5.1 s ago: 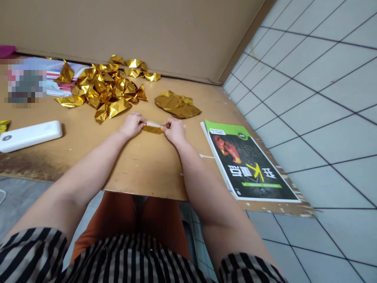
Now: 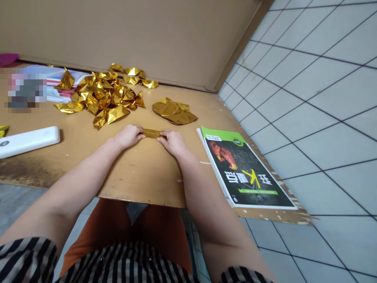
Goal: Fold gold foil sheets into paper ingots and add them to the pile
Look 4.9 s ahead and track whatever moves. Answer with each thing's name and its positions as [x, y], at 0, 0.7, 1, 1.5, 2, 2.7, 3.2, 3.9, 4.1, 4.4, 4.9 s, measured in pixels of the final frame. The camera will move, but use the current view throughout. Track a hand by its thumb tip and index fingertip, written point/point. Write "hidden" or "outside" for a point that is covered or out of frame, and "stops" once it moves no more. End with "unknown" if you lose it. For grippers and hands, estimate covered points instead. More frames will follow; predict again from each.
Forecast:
left hand: [143, 136]/[144, 135] [143, 130]/[142, 131] [139, 129]/[143, 124] [143, 132]/[147, 130] [147, 139]/[152, 132] [146, 141]/[145, 129] [150, 139]/[150, 127] [149, 140]/[152, 129] [149, 139]/[150, 129] [157, 134]/[153, 127] [151, 137]/[147, 126]
right hand: [157, 138]/[156, 137] [158, 133]/[155, 134] [159, 131]/[155, 133] [158, 131]/[156, 131] [143, 135]/[145, 128] [142, 139]/[149, 129] [142, 140]/[150, 129] [141, 134]/[148, 125] [145, 135]/[151, 127] [144, 139]/[149, 127] [143, 140]/[150, 128]

